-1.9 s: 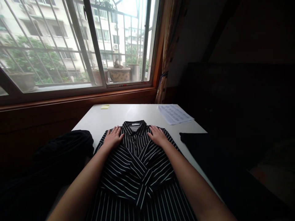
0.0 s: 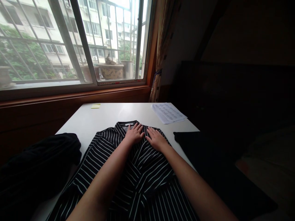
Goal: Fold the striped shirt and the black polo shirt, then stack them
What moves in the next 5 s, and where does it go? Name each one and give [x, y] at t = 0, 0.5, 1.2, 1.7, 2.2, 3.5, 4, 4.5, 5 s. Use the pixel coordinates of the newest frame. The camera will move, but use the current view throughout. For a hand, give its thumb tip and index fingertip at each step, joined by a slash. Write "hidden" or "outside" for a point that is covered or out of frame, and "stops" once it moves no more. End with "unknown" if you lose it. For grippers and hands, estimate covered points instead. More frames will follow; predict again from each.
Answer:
left hand: [145, 133]/[145, 126] [145, 133]/[144, 126] [113, 135]/[117, 131] [110, 136]/[114, 131] [112, 136]/[115, 130] [133, 126]/[133, 123] [142, 121]/[140, 119] [140, 123]/[137, 116] [140, 123]/[139, 117]
right hand: [147, 137]/[147, 129] [150, 134]/[152, 129] [148, 132]/[148, 128] [117, 125]/[119, 121] [120, 124]/[120, 120] [145, 135]/[143, 130] [145, 136]/[143, 130] [145, 136]/[144, 130] [146, 136]/[146, 129]

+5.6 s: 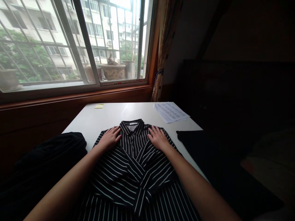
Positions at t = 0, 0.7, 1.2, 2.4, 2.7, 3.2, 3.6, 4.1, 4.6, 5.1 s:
left hand: [121, 136]/[122, 129] [127, 135]/[124, 127] unknown

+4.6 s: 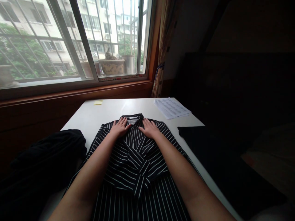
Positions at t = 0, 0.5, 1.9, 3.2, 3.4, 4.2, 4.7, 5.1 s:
right hand: [139, 127]/[143, 120] [139, 127]/[142, 119] [158, 193]/[154, 169] [178, 193]/[174, 169] [178, 191]/[174, 168] [179, 178]/[174, 159] [192, 177]/[190, 158] [200, 182]/[199, 167]

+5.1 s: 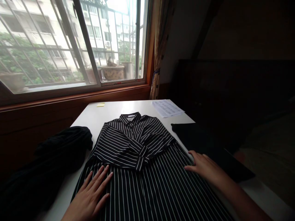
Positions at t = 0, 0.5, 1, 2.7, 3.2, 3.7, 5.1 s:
black shirt with white stripes: [138, 161] [138, 161] [138, 161] [160, 173] [161, 172] [163, 173] [159, 168]
right hand: [187, 166]/[187, 155] [197, 179]/[191, 166] [204, 175]/[201, 171] [233, 154]/[226, 142] [226, 152]/[220, 141] unknown

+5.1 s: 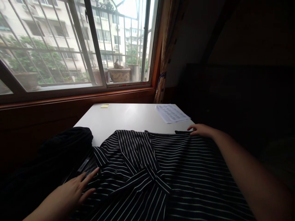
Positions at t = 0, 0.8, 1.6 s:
black shirt with white stripes: [159, 179] [159, 180] [153, 164]
left hand: [91, 187]/[96, 169] [124, 132]/[122, 132] [117, 126]/[116, 126]
right hand: [191, 135]/[188, 131] [202, 139]/[203, 140] [187, 125]/[188, 126]

